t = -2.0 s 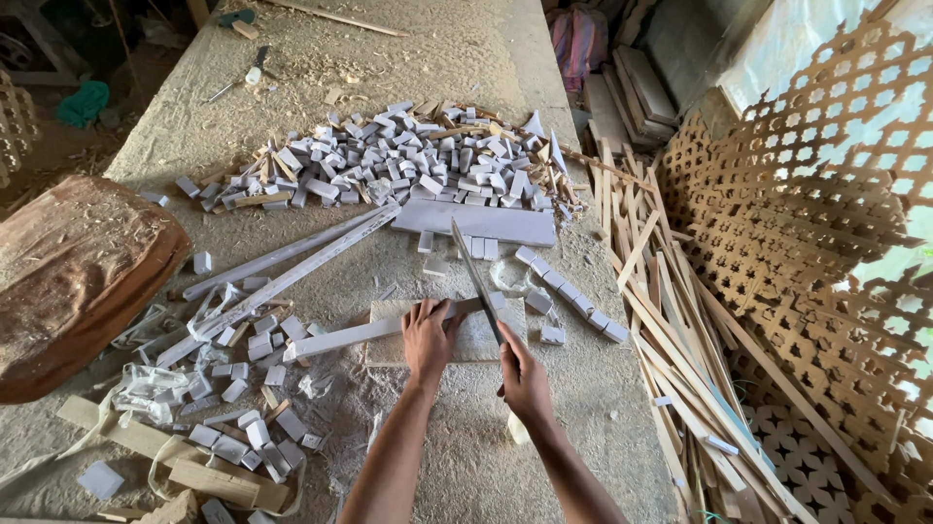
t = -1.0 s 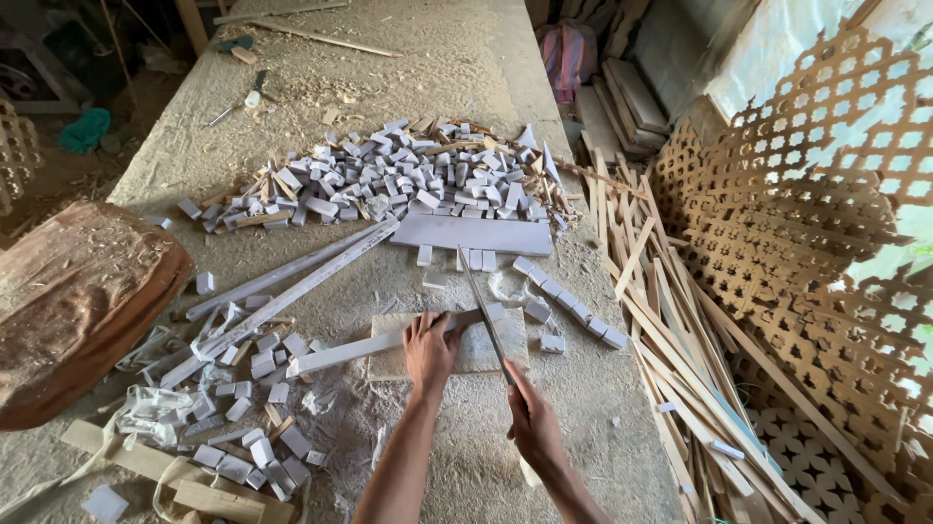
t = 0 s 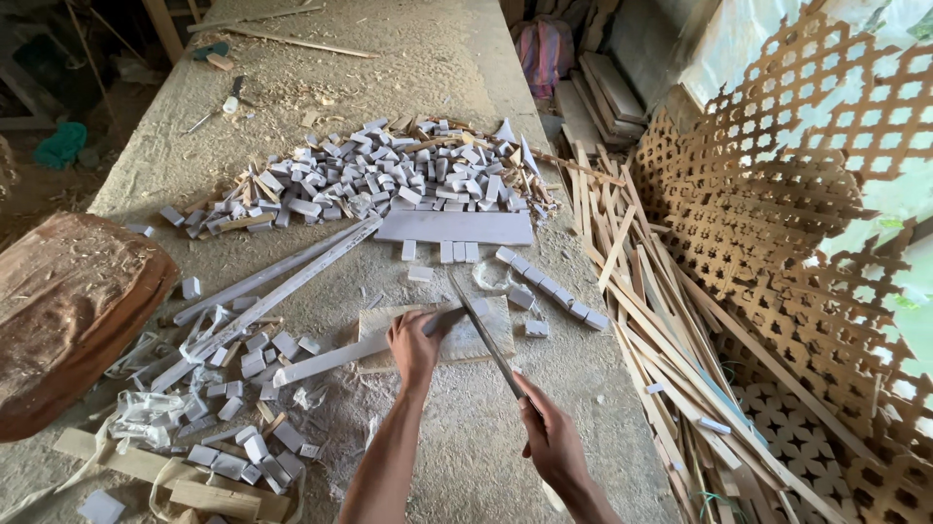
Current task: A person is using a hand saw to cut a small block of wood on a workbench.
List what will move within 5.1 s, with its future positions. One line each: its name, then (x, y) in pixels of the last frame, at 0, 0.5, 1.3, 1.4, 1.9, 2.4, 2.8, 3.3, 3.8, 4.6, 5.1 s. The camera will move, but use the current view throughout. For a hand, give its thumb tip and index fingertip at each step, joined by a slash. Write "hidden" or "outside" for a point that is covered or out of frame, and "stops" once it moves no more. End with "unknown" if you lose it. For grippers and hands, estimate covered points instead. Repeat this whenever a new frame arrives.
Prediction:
hand saw: (490, 345) (493, 342) (476, 320) (472, 316) (470, 306) (474, 315) (489, 351) (485, 340) (476, 318) (465, 302) (469, 311)
right hand: (522, 406)/(517, 373) (526, 411)/(521, 377) (502, 383)/(498, 355) (497, 378)/(493, 350) (490, 361)/(483, 331) (491, 383)/(488, 341) (507, 423)/(510, 380) (505, 420)/(509, 379) (489, 386)/(494, 348) (484, 367)/(479, 330) (487, 382)/(485, 340)

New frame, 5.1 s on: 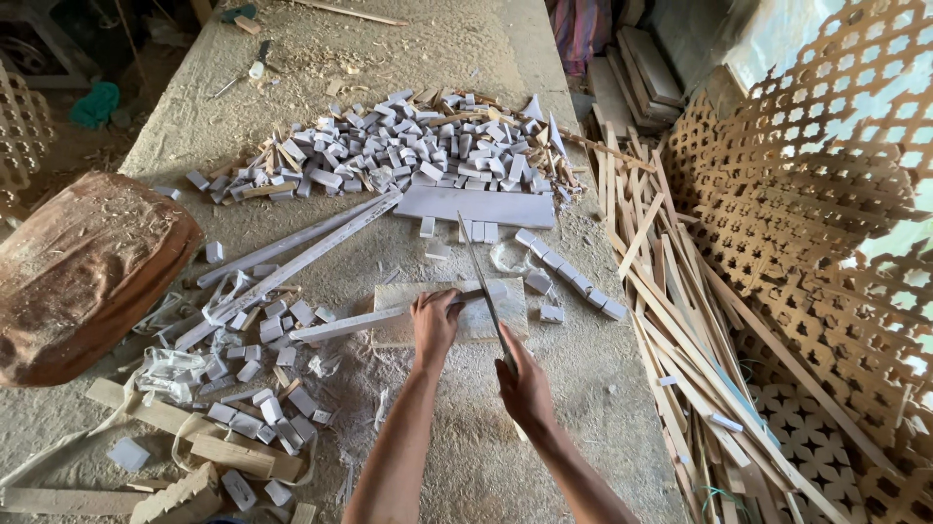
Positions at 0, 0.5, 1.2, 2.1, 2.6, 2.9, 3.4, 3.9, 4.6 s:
hand saw: (485, 293) (501, 330) (494, 310) (482, 287) (495, 317) (504, 340) (495, 317) (482, 285) (482, 285)
right hand: (500, 365)/(500, 323) (513, 409)/(521, 370) (509, 382)/(516, 344) (495, 354)/(497, 315) (512, 397)/(518, 358) (521, 421)/(527, 381) (512, 392)/(519, 354) (493, 352)/(496, 315) (497, 353)/(499, 318)

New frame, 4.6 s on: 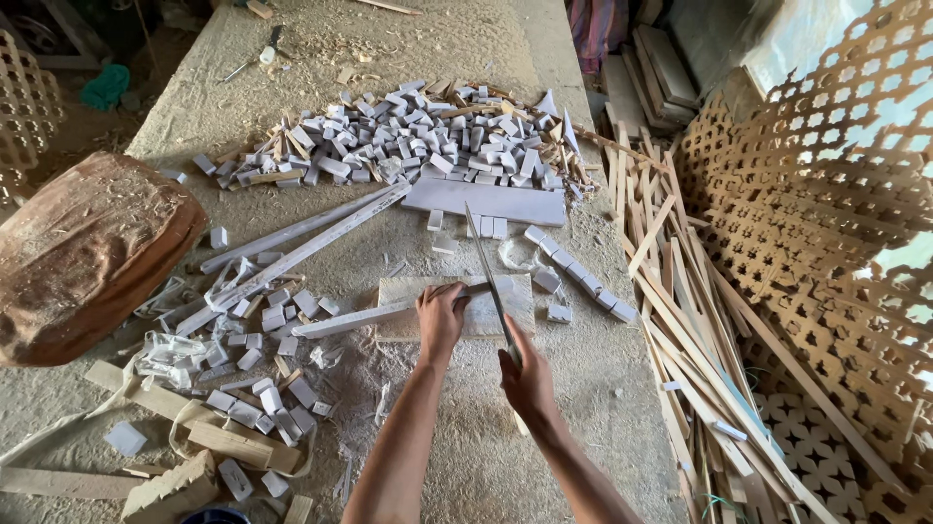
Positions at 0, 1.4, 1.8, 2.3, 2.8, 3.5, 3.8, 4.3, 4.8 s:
hand saw: (491, 284) (516, 341) (512, 337) (504, 319) (494, 292) (497, 297) (507, 324) (506, 326) (494, 302)
left hand: (468, 302)/(466, 293) (474, 325)/(468, 304) (476, 311)/(470, 296) stops
right hand: (504, 355)/(507, 319) (532, 428)/(543, 379) (525, 410)/(536, 369) (515, 394)/(526, 354) (501, 362)/(511, 319) (503, 367)/(514, 324) (522, 406)/(531, 364) (522, 410)/(532, 366) (500, 368)/(510, 332)

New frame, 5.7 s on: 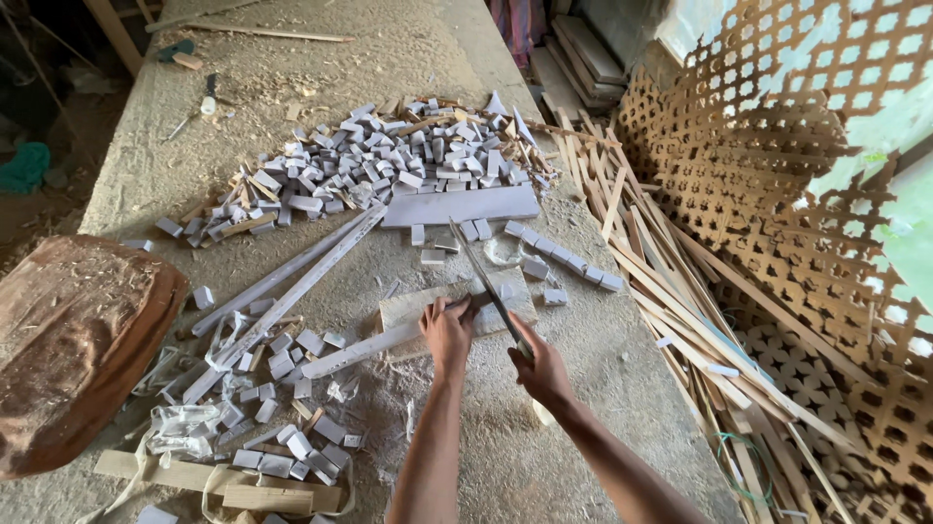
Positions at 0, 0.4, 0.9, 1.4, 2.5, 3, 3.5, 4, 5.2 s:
hand saw: (493, 293) (501, 307) (515, 330) (498, 302) (502, 308) (519, 338) (513, 328) (495, 299) (517, 335)
right hand: (511, 356)/(508, 314) (523, 373)/(528, 335) (540, 400)/(542, 363) (519, 364)/(523, 327) (527, 380)/(530, 339) (544, 415)/(546, 371) (537, 396)/(540, 354) (518, 363)/(516, 323) (543, 411)/(545, 367)

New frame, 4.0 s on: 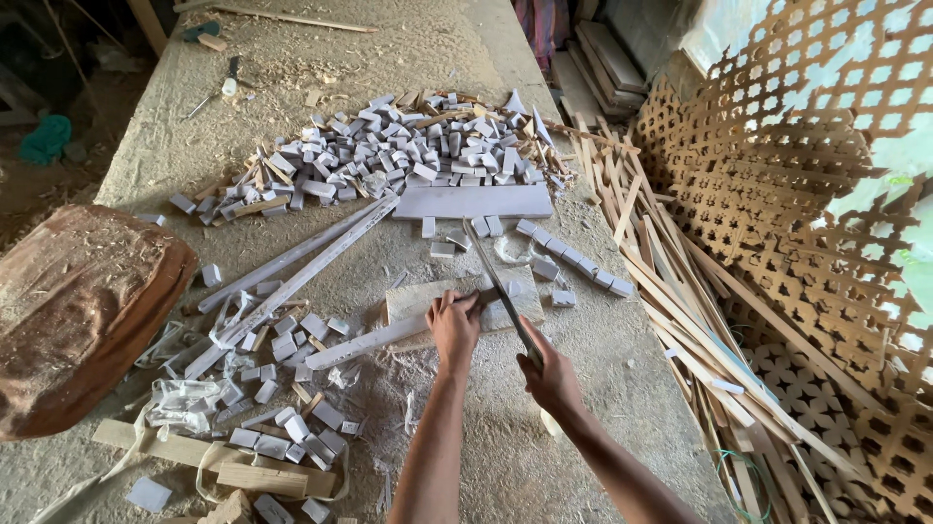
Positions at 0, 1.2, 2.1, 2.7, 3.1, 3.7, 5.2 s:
hand saw: (503, 295) (523, 333) (506, 299) (509, 304) (522, 330) (523, 329) (506, 300)
right hand: (523, 361)/(523, 321) (545, 412)/(550, 367) (521, 360)/(523, 319) (527, 374)/(528, 330) (545, 412)/(550, 367) (543, 403)/(548, 360) (519, 368)/(520, 337)

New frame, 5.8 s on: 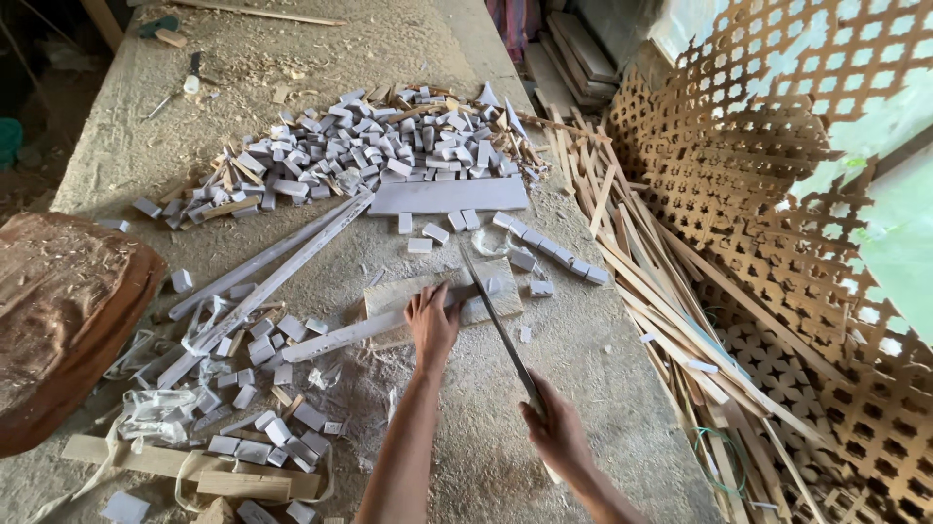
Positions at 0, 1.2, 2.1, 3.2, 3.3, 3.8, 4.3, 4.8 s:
hand saw: (501, 330) (513, 332) (494, 311) (494, 307) (492, 307) (490, 301) (482, 294) (482, 292)
left hand: (465, 301)/(447, 280) (440, 303)/(445, 291) (468, 325)/(443, 283) (444, 326)/(444, 288) (443, 323)/(444, 286) (450, 323)/(446, 292) stops
right hand: (524, 409)/(528, 374) (537, 404)/(539, 376) (519, 379)/(525, 347) (526, 365)/(523, 340) (524, 361)/(522, 337) (517, 355)/(510, 336) (510, 343)/(502, 329) (510, 342)/(503, 330)

